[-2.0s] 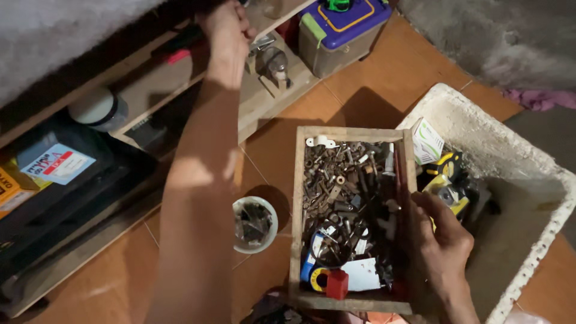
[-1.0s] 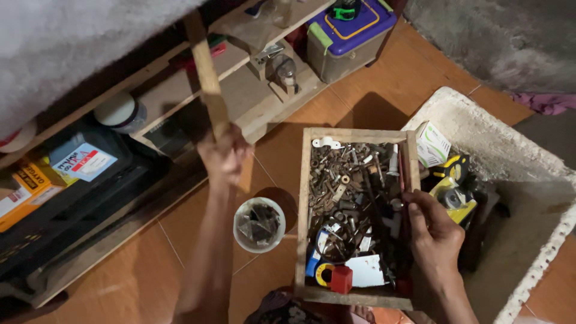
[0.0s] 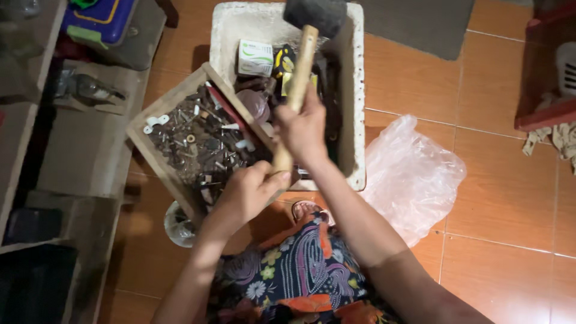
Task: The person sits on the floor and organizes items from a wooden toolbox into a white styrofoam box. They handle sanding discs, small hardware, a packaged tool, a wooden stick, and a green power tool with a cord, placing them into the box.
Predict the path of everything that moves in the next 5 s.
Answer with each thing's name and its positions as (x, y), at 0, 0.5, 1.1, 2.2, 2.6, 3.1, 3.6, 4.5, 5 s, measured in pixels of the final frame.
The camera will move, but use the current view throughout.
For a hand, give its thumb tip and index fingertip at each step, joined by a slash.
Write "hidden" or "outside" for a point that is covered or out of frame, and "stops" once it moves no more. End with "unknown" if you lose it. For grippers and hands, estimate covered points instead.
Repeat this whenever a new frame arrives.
rubber mallet with wooden handle: (302, 72) (325, 88) stops
left hand: (281, 174)/(273, 183) (290, 139)/(287, 150) (263, 122)/(259, 133) (104, 189)/(110, 183) outside/(6, 143) outside outside outside outside
right hand: (280, 111)/(291, 84) (316, 104)/(324, 94) (289, 109)/(293, 104) (238, 150)/(222, 140) (238, 153)/(222, 140) (238, 155)/(222, 138) (238, 153)/(221, 135) stops

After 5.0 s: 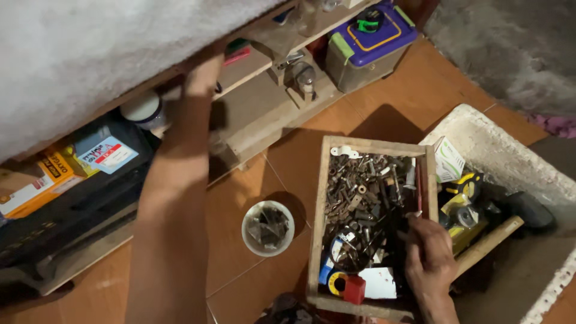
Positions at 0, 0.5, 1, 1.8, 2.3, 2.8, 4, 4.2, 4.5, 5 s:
green angle grinder with black cord: hidden (215, 66) (268, 113) (516, 253) (520, 267) (433, 271) (509, 251) (543, 250) (546, 261) (464, 219)
left hand: (218, 30)/(205, 21) (224, 87)/(207, 84) (259, 174)/(246, 154) (440, 309)/(417, 252) (395, 211)/(397, 218) (398, 232)/(410, 210) (336, 205)/(366, 188) (371, 221)/(369, 213) (368, 208)/(349, 182) (323, 182)/(317, 179)
right hand: (415, 237)/(414, 222) (415, 239)/(413, 223) (420, 239)/(418, 224) (516, 237)/(497, 198) (546, 268)/(509, 219) (443, 276)/(467, 201) (432, 297)/(490, 226) (465, 288)/(514, 226) (478, 305)/(510, 244) (426, 293)/(463, 231)

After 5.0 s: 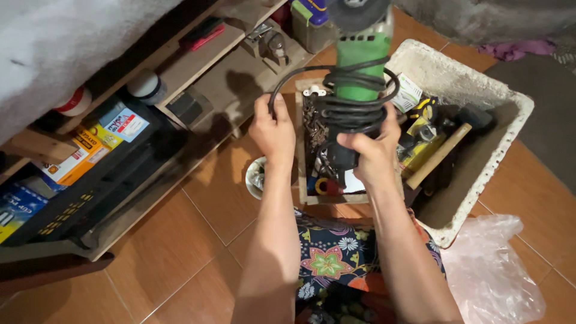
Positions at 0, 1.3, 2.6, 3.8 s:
green angle grinder with black cord: (358, 79) (475, 121) (417, 154) (410, 150)
left hand: (276, 97)/(273, 99) (416, 153)/(413, 132) (379, 130)/(371, 126) (302, 177)/(305, 173)
right hand: (346, 139)/(365, 94) (459, 155)/(475, 143) (397, 171)/(415, 170) (381, 176)/(381, 158)

